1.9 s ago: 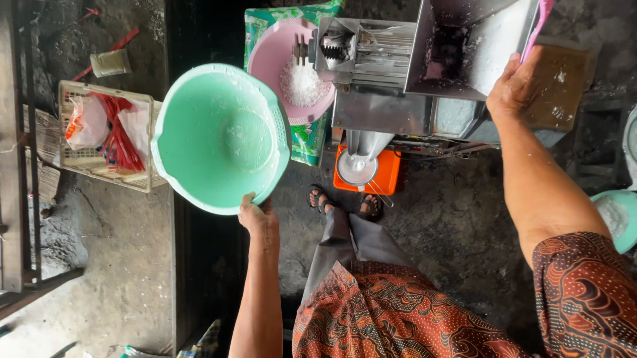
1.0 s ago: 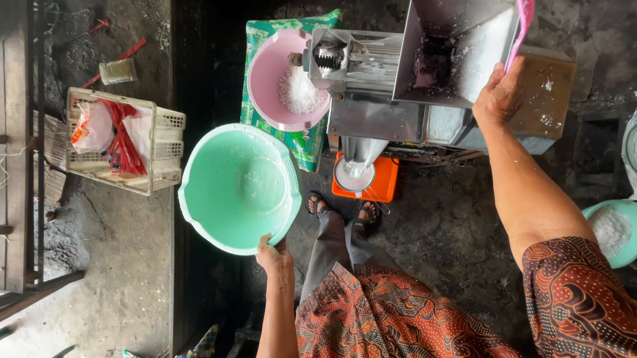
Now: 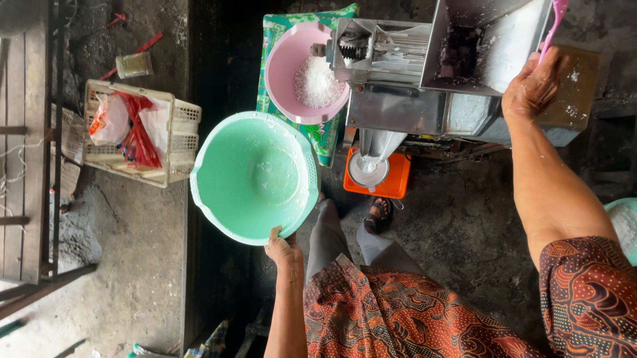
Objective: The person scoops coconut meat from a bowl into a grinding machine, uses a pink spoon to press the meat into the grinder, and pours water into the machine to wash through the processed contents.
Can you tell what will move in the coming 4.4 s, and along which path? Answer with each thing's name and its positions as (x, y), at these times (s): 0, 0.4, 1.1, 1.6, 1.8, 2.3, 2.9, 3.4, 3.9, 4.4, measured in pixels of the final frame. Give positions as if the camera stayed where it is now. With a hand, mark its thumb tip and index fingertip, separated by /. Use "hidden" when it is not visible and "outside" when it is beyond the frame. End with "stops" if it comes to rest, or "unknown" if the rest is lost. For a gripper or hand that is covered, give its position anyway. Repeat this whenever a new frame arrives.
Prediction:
mint green plastic bowl: (255, 178) (245, 145) (189, 126) (186, 135) (187, 140) (199, 134) (212, 133) (220, 125) stops
pink plastic spoon: (554, 25) (433, 9) (432, 16) (436, 15) (434, 17) (430, 15) (430, 17) (426, 19) (427, 28) (429, 40)
left hand: (278, 225)/(267, 233) (252, 194)/(242, 198) (189, 182)/(180, 178) (188, 188)/(180, 187) (189, 191)/(181, 188) (199, 186)/(190, 185) (209, 183)/(200, 179) (215, 178)/(205, 173) stops
right hand: (538, 55)/(541, 54) (429, 34)/(439, 25) (430, 45)/(437, 20) (433, 41)/(442, 25) (432, 42)/(439, 22) (425, 41)/(434, 20) (425, 42)/(435, 21) (421, 39)/(430, 21) (420, 41)/(432, 23) (427, 45)/(433, 36)

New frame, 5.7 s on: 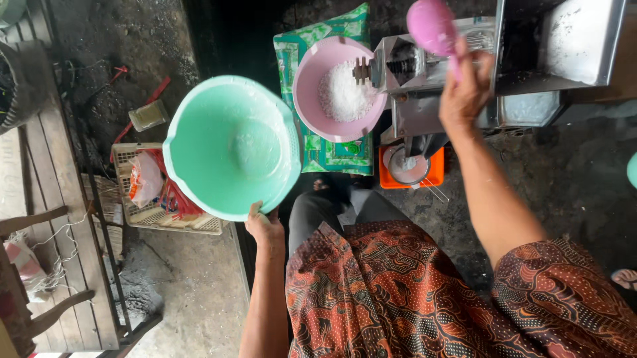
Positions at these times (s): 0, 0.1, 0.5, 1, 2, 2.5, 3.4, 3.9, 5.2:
mint green plastic bowl: (233, 148) (234, 155) (232, 142) (225, 140) (238, 140) (260, 137) (256, 119) (252, 108) (244, 82)
pink plastic bowl: (339, 89) (339, 89) (339, 89) (339, 89) (339, 89) (339, 89) (339, 89) (339, 89) (347, 101)
pink plastic spoon: (441, 40) (402, 55) (403, 79) (407, 135) (363, 107) (357, 98) (366, 102) (342, 99) (479, 192)
left hand: (261, 202)/(253, 205) (261, 204)/(254, 210) (251, 194)/(241, 206) (249, 190)/(232, 187) (240, 190)/(231, 192) (253, 185)/(241, 183) (252, 164)/(244, 164) (250, 153)/(247, 159) (239, 127)/(231, 125)
right hand: (452, 63)/(459, 48) (415, 83)/(418, 74) (400, 107)/(403, 111) (401, 167)/(402, 163) (358, 111)/(359, 110) (368, 91)/(367, 86) (358, 123)/(369, 119) (346, 114)/(350, 115) (356, 140)/(368, 143)

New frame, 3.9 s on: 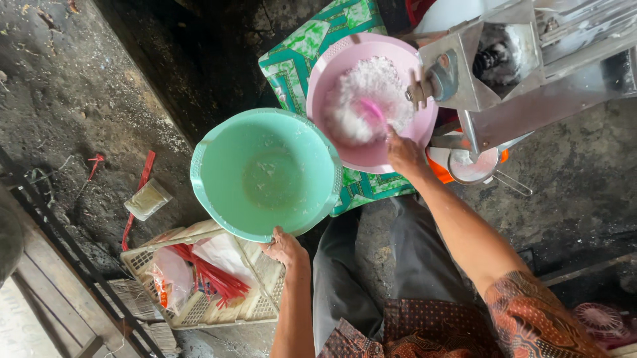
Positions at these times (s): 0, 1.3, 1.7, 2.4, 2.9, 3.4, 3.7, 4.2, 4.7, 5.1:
mint green plastic bowl: (266, 175) (243, 140) (277, 105) (511, 133) stops
pink plastic bowl: (371, 103) (372, 104) (389, 121) (416, 212) (520, 230) (628, 290) outside outside outside outside
pink plastic spoon: (376, 113) outside stops
left hand: (281, 223)/(277, 230) (253, 189)/(241, 189) (267, 161)/(255, 154) (326, 150)/(299, 153) (481, 343)/(426, 290) (548, 334)/(513, 312) (630, 330)/(606, 321) outside outside outside
right hand: (389, 134)/(391, 129) (397, 150)/(411, 146) (414, 178)/(419, 172) (473, 252)/(468, 255) (561, 281)/(564, 272) outside outside outside outside outside

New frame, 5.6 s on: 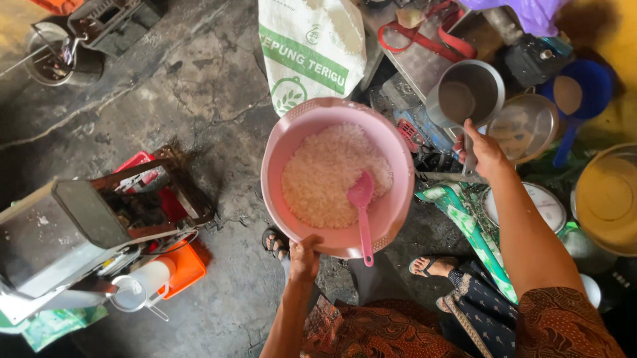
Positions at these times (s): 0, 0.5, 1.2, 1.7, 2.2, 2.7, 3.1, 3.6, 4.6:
pink plastic bowl: (337, 177) (334, 162) (291, 161) (288, 186) (256, 197) (266, 197) (273, 198) (276, 228) (126, 257)
large metal mug: (466, 96) (458, 93) (288, 168) (267, 136) (298, 141) (257, 191) (275, 201) (426, 94) hidden
left hand: (320, 242)/(309, 228) (316, 224)/(308, 213) (291, 215)/(282, 203) (279, 245)/(271, 233) (253, 266)/(245, 252) (265, 257)/(255, 243) (272, 257)/(263, 245) (280, 298)/(262, 268) (164, 307)/(154, 301)
right hand: (465, 116)/(457, 139) (454, 123)/(456, 147) (350, 179)/(374, 198) (323, 155)/(347, 170) (349, 159)/(384, 169) (325, 198)/(351, 206) (334, 206)/(363, 213) (420, 119)/(427, 135) (139, 279)/(129, 266)

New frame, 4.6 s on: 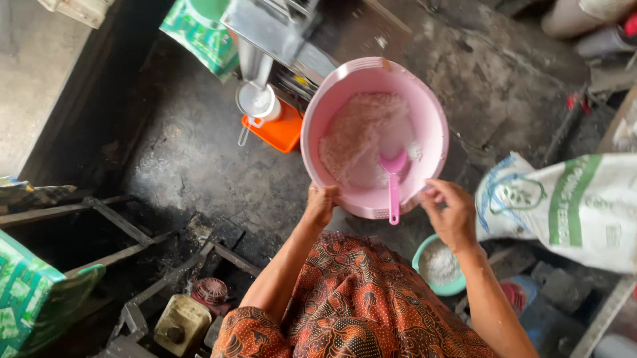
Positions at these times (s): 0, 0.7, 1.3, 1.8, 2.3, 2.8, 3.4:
pink plastic bowl: (374, 138) (372, 53) (379, 42) stops
pink plastic spoon: (394, 179) (410, 33) (387, 58) (380, 58) outside outside (375, 47)
left hand: (341, 190)/(334, 174) (339, 103)/(331, 94) (353, 91)/(339, 85) (349, 96)/(336, 88) stops
right hand: (420, 196)/(427, 182) (437, 50)/(432, 36) (400, 56)/(394, 55) (395, 56)/(391, 54) outside outside (401, 42)/(395, 41)

